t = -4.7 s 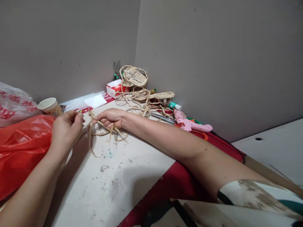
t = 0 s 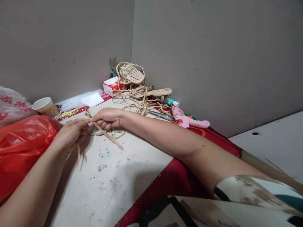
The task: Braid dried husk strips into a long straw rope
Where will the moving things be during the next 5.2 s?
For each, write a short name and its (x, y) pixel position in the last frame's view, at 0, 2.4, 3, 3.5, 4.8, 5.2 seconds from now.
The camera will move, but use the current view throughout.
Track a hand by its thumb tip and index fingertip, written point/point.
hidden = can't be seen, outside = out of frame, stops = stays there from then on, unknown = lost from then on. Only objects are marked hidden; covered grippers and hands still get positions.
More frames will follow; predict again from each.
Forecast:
braided straw rope: (89, 117) (93, 116) (94, 114) (95, 114) stops
wide dried husk strip: hidden (102, 112) (119, 136) (107, 143) (113, 138) (113, 114)
left hand: (92, 123)/(90, 126) (101, 117)/(100, 119) (102, 114)/(101, 116) unknown
right hand: (91, 123)/(93, 124) (103, 111)/(99, 112) (113, 133)/(105, 134) (106, 119)/(104, 117) (104, 119)/(105, 121) (110, 93)/(114, 95)

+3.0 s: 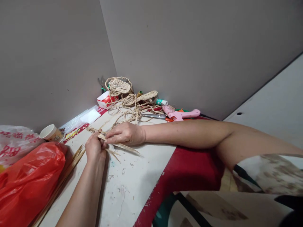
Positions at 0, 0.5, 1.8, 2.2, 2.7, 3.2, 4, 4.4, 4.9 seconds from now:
wide dried husk strip: (121, 146) (110, 155) (116, 150) (111, 127) (116, 138) stops
thin dried husk strip: hidden hidden hidden hidden hidden (139, 154) (142, 161) stops
right hand: (114, 145)/(107, 147) (105, 134)/(103, 132) (104, 133)/(105, 135) (103, 110)/(107, 112) (132, 53)/(136, 60) (112, 150)/(118, 147) (104, 125)/(102, 126) (101, 124)/(100, 126) (103, 128)/(98, 125)

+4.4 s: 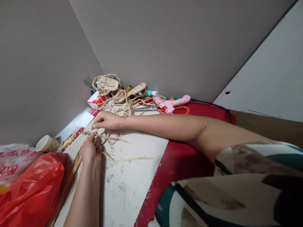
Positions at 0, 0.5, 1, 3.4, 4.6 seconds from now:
braided straw rope: (90, 133) (90, 133) (91, 133) (87, 137) (87, 139)
left hand: (97, 134)/(95, 136) (97, 134)/(93, 139) (98, 134)/(94, 139) (89, 143)/(85, 145) (93, 149)/(89, 142)
right hand: (94, 128)/(93, 130) (97, 131)/(91, 129) (96, 129)/(97, 130) (83, 146)/(93, 146) (90, 147)/(94, 144)

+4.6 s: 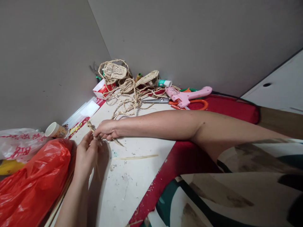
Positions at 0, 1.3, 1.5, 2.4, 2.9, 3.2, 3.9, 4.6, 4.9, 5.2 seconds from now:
left hand: (98, 139)/(94, 131) (100, 134)/(97, 140) (101, 135)/(98, 139) (98, 138)/(95, 141) (97, 137)/(97, 141) (101, 139)/(101, 140) (100, 139)/(101, 138) (98, 137)/(99, 140) stops
right hand: (94, 137)/(98, 133) (100, 134)/(103, 137) (101, 134)/(104, 136) (93, 156)/(102, 154) (93, 138)/(103, 139) (97, 138)/(102, 138) (97, 140)/(100, 138) (100, 138)/(102, 141) (101, 137)/(103, 139) (100, 135)/(104, 139)

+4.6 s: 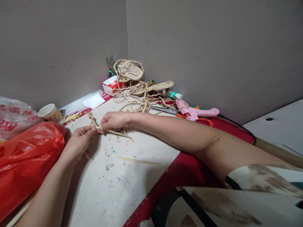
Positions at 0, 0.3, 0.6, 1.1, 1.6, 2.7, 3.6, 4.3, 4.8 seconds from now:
braided straw rope: (94, 121) (94, 121) (93, 121) (94, 121) (95, 119) (99, 117) stops
thin dried husk strip: (139, 161) (139, 161) (139, 161) (139, 161) (139, 161) (139, 161) (94, 151) (91, 146) (90, 152)
left hand: (100, 129)/(99, 133) (100, 127)/(98, 135) (101, 128)/(98, 134) (102, 129)/(98, 134) (103, 129)/(99, 131) (107, 146)/(104, 143) (96, 128)/(91, 129) (101, 126)/(97, 123) (103, 126)/(99, 127)
right hand: (101, 131)/(103, 135) (102, 130)/(103, 133) (102, 127)/(105, 133) (107, 138)/(113, 137) (94, 126)/(104, 130) (101, 122)/(108, 122) (101, 121)/(108, 121) (101, 122)/(106, 122) (100, 123)/(106, 124)

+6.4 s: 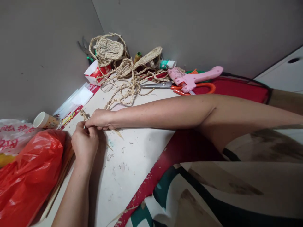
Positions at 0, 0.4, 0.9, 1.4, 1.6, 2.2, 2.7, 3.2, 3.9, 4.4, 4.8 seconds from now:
left hand: (91, 127)/(91, 127) (95, 129)/(94, 123) (90, 128)/(85, 121) (93, 126)/(92, 131) (94, 127)/(92, 132) (94, 126)/(92, 134) (95, 127)/(90, 130) (95, 128)/(91, 131) (92, 128)/(88, 130) (93, 130)/(92, 129) (95, 131)/(98, 140)
right hand: (87, 129)/(93, 126) (91, 127)/(93, 126) (89, 127)/(90, 129) (96, 129)/(88, 125) (96, 130)/(87, 125) (97, 127)/(99, 127) (94, 133)/(100, 136) (100, 143)/(103, 145) (82, 130)/(92, 134) (92, 129)/(97, 129) (92, 131)/(97, 129)

